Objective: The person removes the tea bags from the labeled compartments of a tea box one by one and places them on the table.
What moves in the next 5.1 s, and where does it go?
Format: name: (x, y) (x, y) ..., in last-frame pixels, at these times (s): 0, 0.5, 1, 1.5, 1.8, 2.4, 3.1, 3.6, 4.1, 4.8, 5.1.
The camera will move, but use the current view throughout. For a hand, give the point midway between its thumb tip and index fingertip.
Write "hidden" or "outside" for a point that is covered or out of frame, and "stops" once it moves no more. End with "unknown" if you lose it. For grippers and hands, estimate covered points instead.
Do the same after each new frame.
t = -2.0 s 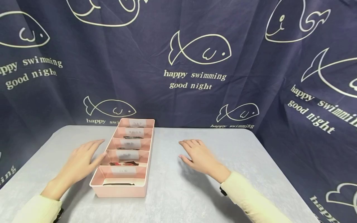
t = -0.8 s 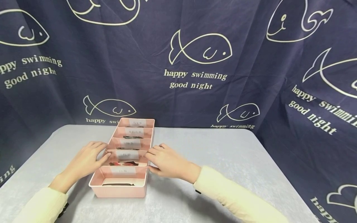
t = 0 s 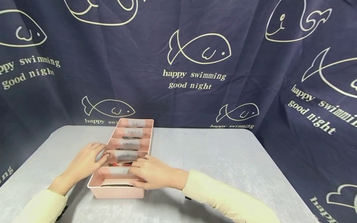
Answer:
white and black tea bag packet: (117, 185) (117, 185) (117, 185) (117, 184) (117, 183) (119, 182) (124, 170) (137, 154) (157, 142) (170, 139) (171, 139)
right hand: (134, 180) (131, 186) (130, 186) (131, 185) (131, 183) (132, 177) (136, 163) (150, 147) (169, 136) (181, 134) (181, 134)

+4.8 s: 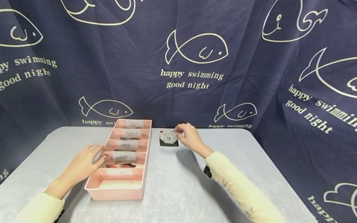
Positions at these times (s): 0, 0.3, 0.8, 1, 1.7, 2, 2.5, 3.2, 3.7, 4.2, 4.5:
right hand: (179, 133) (179, 134) (180, 134) (180, 133) (180, 133) (179, 134) (175, 132) (160, 141) (148, 151) (138, 160) (135, 162)

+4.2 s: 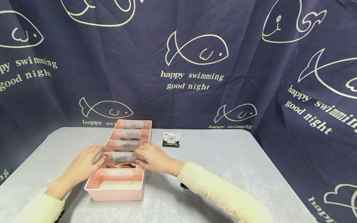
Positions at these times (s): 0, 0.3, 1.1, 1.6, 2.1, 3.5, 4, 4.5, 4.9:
red and black tea bag packet: hidden hidden (121, 166) (121, 164) (121, 161) (138, 141) (162, 138) (181, 137) (189, 139)
right hand: (138, 160) (135, 162) (133, 164) (133, 163) (132, 161) (152, 138) (175, 135) (192, 134) (201, 136)

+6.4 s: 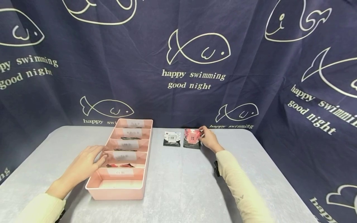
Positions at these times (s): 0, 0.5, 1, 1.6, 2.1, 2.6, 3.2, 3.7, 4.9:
right hand: (203, 134) (204, 133) (198, 135) (181, 142) (166, 148) (153, 155) (142, 161) (135, 162) (131, 163)

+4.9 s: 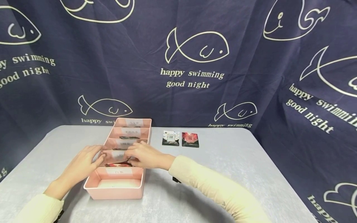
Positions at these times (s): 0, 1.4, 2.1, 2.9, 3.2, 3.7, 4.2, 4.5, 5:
red and black tea bag packet: (119, 164) (124, 160) (128, 150) (159, 138) (173, 138) (193, 139) (207, 139) (210, 140) (210, 139)
right hand: (130, 162) (133, 156) (138, 145) (169, 133) (183, 133) (204, 134) (217, 134) (221, 134) (220, 133)

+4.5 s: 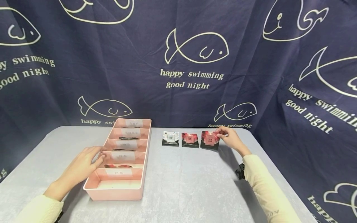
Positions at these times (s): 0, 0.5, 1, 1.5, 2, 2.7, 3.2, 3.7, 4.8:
right hand: (220, 135) (220, 134) (217, 134) (217, 136) (214, 134) (197, 139) (183, 144) (168, 151) (143, 160)

